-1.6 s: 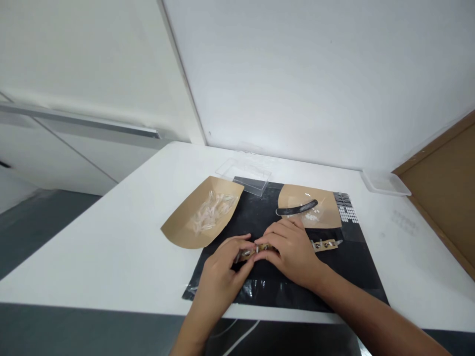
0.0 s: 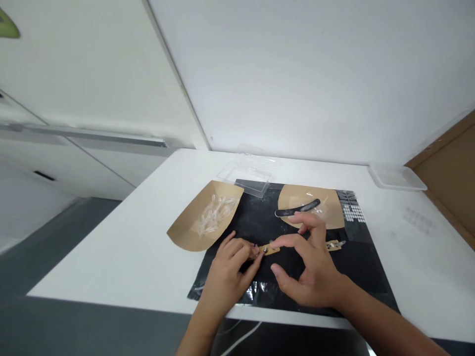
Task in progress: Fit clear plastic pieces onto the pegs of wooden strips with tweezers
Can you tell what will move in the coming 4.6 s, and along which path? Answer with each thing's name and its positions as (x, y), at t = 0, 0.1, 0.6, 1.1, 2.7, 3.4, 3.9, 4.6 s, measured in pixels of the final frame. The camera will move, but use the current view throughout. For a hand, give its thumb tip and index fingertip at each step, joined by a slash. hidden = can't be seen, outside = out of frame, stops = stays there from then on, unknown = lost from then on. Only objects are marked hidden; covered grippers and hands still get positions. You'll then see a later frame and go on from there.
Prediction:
clear plastic nail tip: hidden hidden hidden hidden hidden (219, 215) (316, 213) (322, 201)
left hand: (259, 253)/(255, 261) (258, 253)/(257, 259) (257, 252)/(250, 245) (207, 231)/(202, 231) (200, 225)/(198, 221) (225, 215)/(221, 215) (324, 216)/(320, 211) (294, 206)/(293, 200)
right hand: (278, 265)/(273, 246) (279, 263)/(276, 243) (282, 257)/(278, 242) (282, 253)/(280, 259) (311, 225)/(311, 199) (295, 242)/(295, 224) (315, 219)/(313, 211) (324, 204)/(320, 203)

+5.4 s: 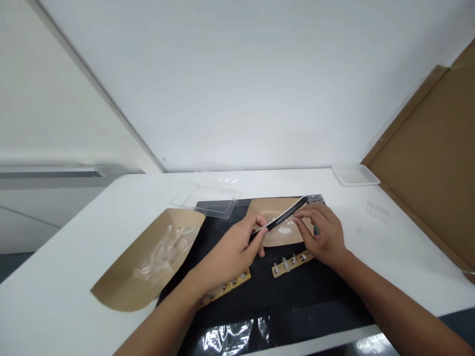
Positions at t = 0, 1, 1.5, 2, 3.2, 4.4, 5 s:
black curved nail file: (281, 218) (277, 225) (275, 221) (272, 225) (272, 223) (274, 223) (274, 219)
clear plastic nail tip: (293, 218) (283, 225) (284, 216) (274, 226) (273, 227) (276, 223) (279, 217)
left hand: (267, 229)/(267, 232) (275, 232)/(279, 232) (271, 229)/(276, 238) (271, 230)/(274, 244) (270, 230)/(270, 247) (270, 232)/(272, 247) (269, 231)/(275, 237)
right hand: (298, 218)/(295, 218) (289, 228)/(286, 232) (288, 217)/(289, 228) (280, 221)/(281, 231) (281, 220)/(282, 232) (284, 217)/(282, 228) (286, 214)/(285, 224)

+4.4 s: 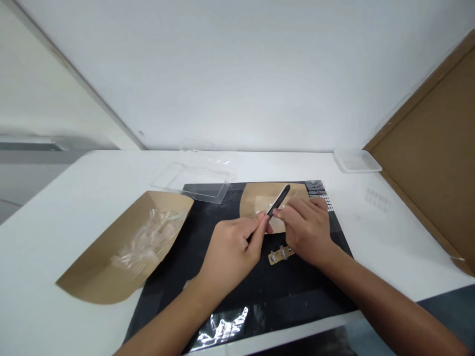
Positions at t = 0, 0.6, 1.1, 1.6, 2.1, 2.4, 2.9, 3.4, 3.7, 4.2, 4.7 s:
clear plastic nail tip: (275, 211) (278, 203) (284, 205) (286, 209) (285, 210) (285, 209) (292, 206) (285, 201) (284, 201) (276, 210) (271, 216)
left hand: (268, 220)/(269, 235) (267, 219)/(273, 225) (272, 217)/(283, 210) (264, 213)/(268, 196) (268, 216)/(275, 204) (268, 217)/(274, 203) (278, 223)/(282, 214) (271, 220)/(279, 213) (271, 220)/(276, 240) (269, 219)/(275, 233) (267, 218)/(275, 230)
right hand: (284, 204)/(280, 215) (286, 200)/(284, 212) (285, 204)/(285, 206) (289, 210)/(287, 209) (287, 214)/(287, 207) (289, 212)/(287, 209) (298, 204)/(295, 211) (293, 202)/(291, 212) (290, 203)/(290, 214) (283, 208)/(284, 221) (281, 206)/(281, 219)

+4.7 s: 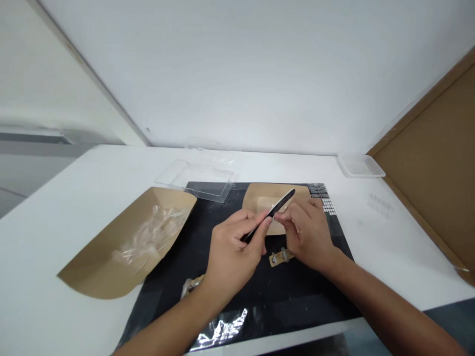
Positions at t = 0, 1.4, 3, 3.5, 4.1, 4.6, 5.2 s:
black curved nail file: (271, 213) (237, 197) (228, 207) stops
wooden strip with metal pegs: (194, 286) (194, 286) (194, 286) (194, 286) (214, 285) (215, 280) (225, 276)
clear plastic nail tip: (275, 217) (296, 206) (257, 305) (252, 319) hidden hidden hidden
left hand: (271, 219)/(278, 231) (238, 201)/(240, 191) (261, 304)/(264, 305) unknown
right hand: (285, 207)/(284, 221) (299, 208)/(301, 204) (258, 320)/(269, 315) outside/(254, 316) (248, 322)/(256, 284) (253, 302)/(262, 273) (262, 299)/(266, 273)

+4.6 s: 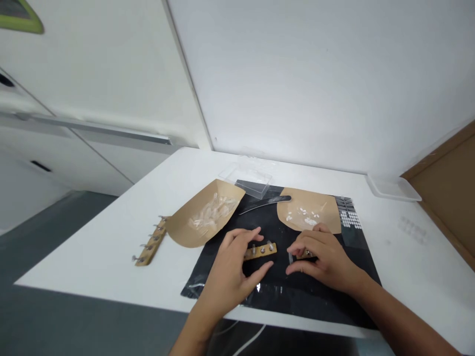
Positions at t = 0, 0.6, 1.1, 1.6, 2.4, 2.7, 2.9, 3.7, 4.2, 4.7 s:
wooden strip with metal pegs: (257, 252) (264, 251) (265, 249) (269, 247) (267, 250) (273, 249) (274, 249) (269, 247) (254, 253) (250, 254)
left hand: (266, 260)/(262, 229) (272, 250)/(277, 245) (275, 250)/(276, 245) (276, 245)/(272, 251) (269, 257)/(279, 249) (272, 250)/(276, 254) (276, 247)/(279, 252) (273, 253)/(276, 242) (251, 269)/(248, 236) (247, 264)/(248, 246)
right hand: (286, 273)/(293, 255) (292, 274)/(296, 256) (293, 273)/(296, 257) (294, 273)/(296, 256) (295, 272)/(297, 257) (294, 274)/(297, 258) (295, 274)/(297, 259) (294, 276)/(297, 260) (288, 264)/(292, 248) (259, 254)/(264, 242)

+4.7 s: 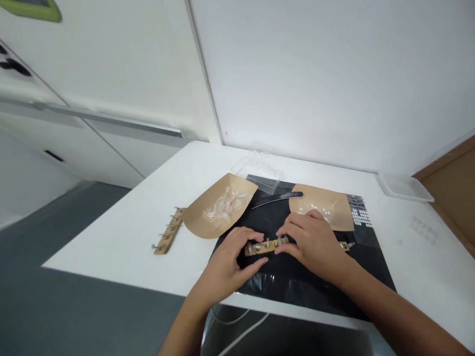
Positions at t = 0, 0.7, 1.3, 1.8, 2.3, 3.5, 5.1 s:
right hand: (273, 247)/(279, 236) (267, 247)/(280, 240) (267, 247)/(280, 241) (267, 246)/(281, 241) (267, 256)/(280, 240) (269, 253)/(280, 250) unknown

